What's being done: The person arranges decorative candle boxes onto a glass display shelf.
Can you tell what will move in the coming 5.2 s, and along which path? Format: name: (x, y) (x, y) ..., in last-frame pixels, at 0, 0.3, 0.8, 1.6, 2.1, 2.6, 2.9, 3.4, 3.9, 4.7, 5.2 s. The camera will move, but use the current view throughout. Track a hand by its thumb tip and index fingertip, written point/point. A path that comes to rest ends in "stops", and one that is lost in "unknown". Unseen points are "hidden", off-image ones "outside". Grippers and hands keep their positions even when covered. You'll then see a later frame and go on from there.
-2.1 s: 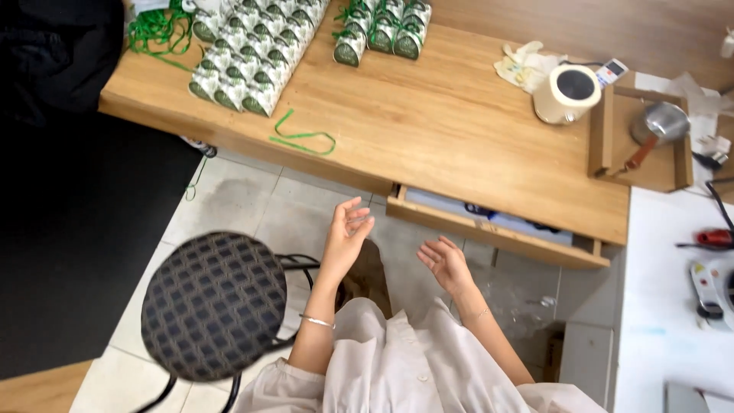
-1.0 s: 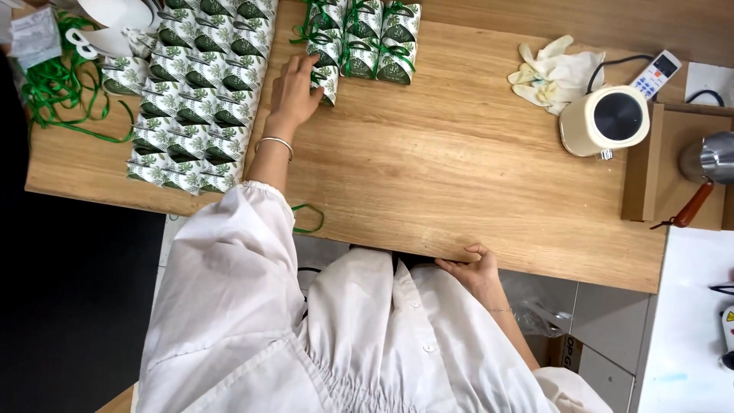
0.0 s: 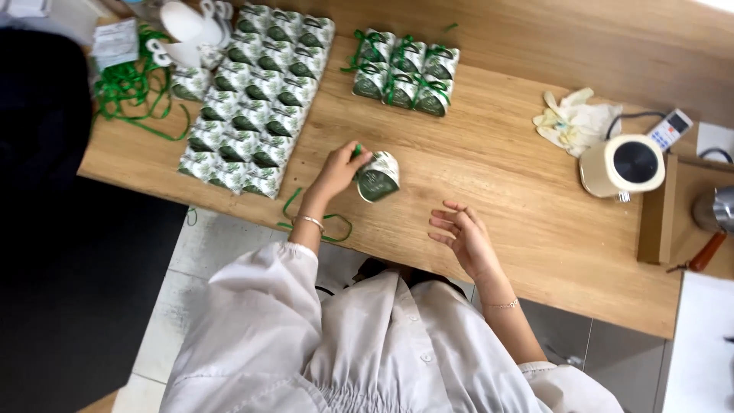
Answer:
green leaf-print candle box with ribbon: (377, 177) (391, 230) (411, 313) outside outside outside outside outside outside outside outside
left hand: (369, 153)/(362, 154) (376, 193)/(370, 198) (422, 333)/(358, 313) outside outside outside outside outside outside outside outside
right hand: (454, 213)/(445, 203) (419, 225)/(404, 189) (413, 275)/(392, 267) outside outside outside outside outside outside outside outside

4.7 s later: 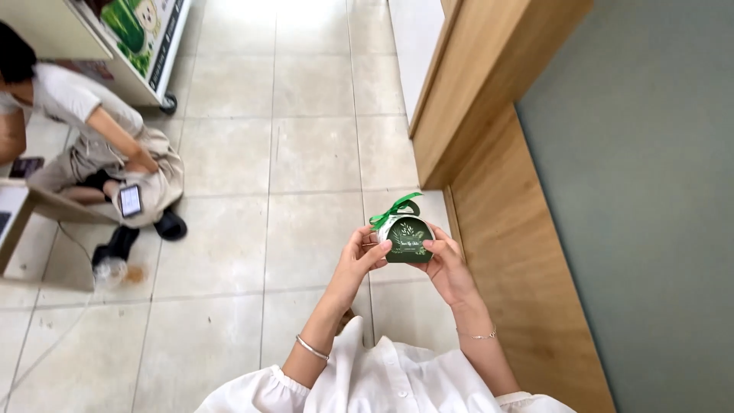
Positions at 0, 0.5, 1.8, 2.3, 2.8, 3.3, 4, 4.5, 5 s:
green leaf-print candle box with ribbon: (406, 235) (370, 96) outside outside outside outside outside outside hidden
left hand: (385, 243)/(381, 227) (356, 94)/(351, 86) outside outside outside outside outside outside outside
right hand: (429, 242)/(416, 225) (385, 94)/(382, 89) outside outside outside outside outside unknown

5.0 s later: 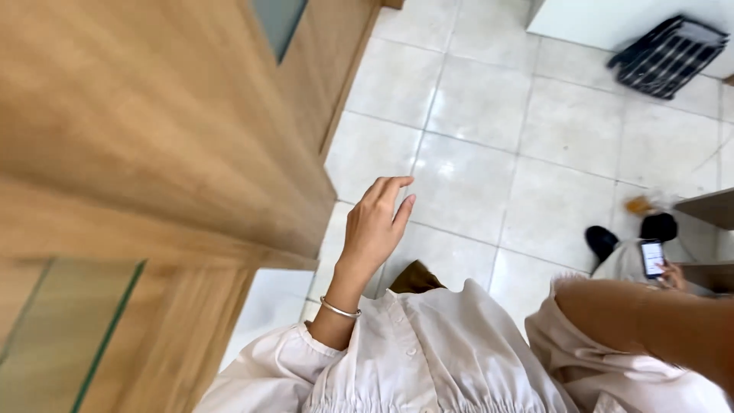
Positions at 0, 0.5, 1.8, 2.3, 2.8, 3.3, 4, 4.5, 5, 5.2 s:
left hand: (414, 198)/(411, 182) (477, 97)/(469, 78) outside outside outside outside outside outside outside outside
right hand: (648, 174)/(655, 166) (491, 120)/(490, 109) outside outside outside outside outside outside outside outside

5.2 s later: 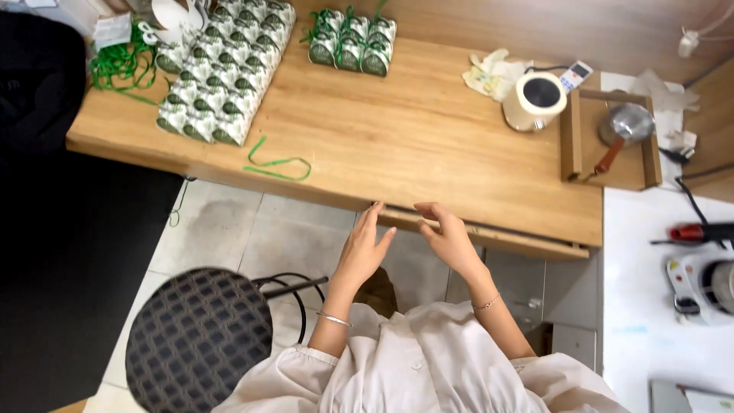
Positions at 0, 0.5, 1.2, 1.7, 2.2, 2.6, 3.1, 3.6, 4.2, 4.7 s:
green leaf-print candle box with ribbon: (376, 59) (376, 59) (372, 57) (380, 69) (362, 101) (308, 201) outside outside outside outside
left hand: (392, 229)/(379, 202) (377, 146)/(363, 123) (364, 153)/(356, 149) (375, 133)/(366, 129) (366, 129)/(330, 128) (303, 223)/(295, 215) outside outside outside outside
right hand: (419, 222)/(416, 205) (405, 132)/(406, 116) (376, 83)/(380, 48) (386, 88)/(386, 66) (365, 101)/(361, 104) (303, 164)/(294, 178) outside outside outside outside

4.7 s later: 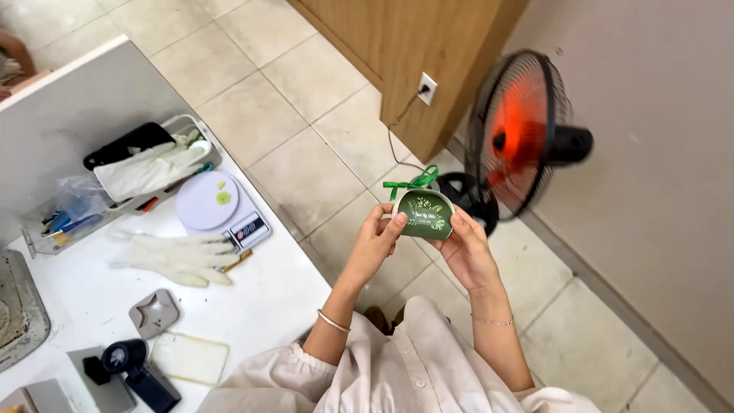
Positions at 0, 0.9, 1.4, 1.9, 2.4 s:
green leaf-print candle box with ribbon: (423, 212) (316, 8) outside outside outside
left hand: (402, 214)/(403, 212) (301, 12)/(302, 25) outside outside outside
right hand: (457, 214)/(433, 201) outside outside outside outside

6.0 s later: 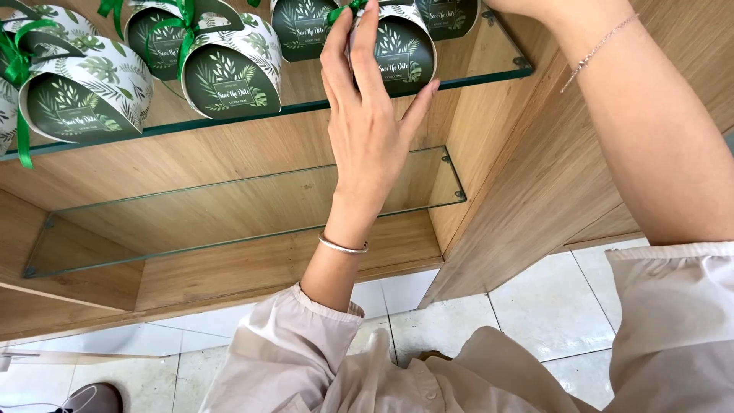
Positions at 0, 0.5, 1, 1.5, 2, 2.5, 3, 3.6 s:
left hand: (434, 82)/(368, 19) (520, 236)/(509, 200) (617, 336)/(614, 317) outside outside outside outside outside

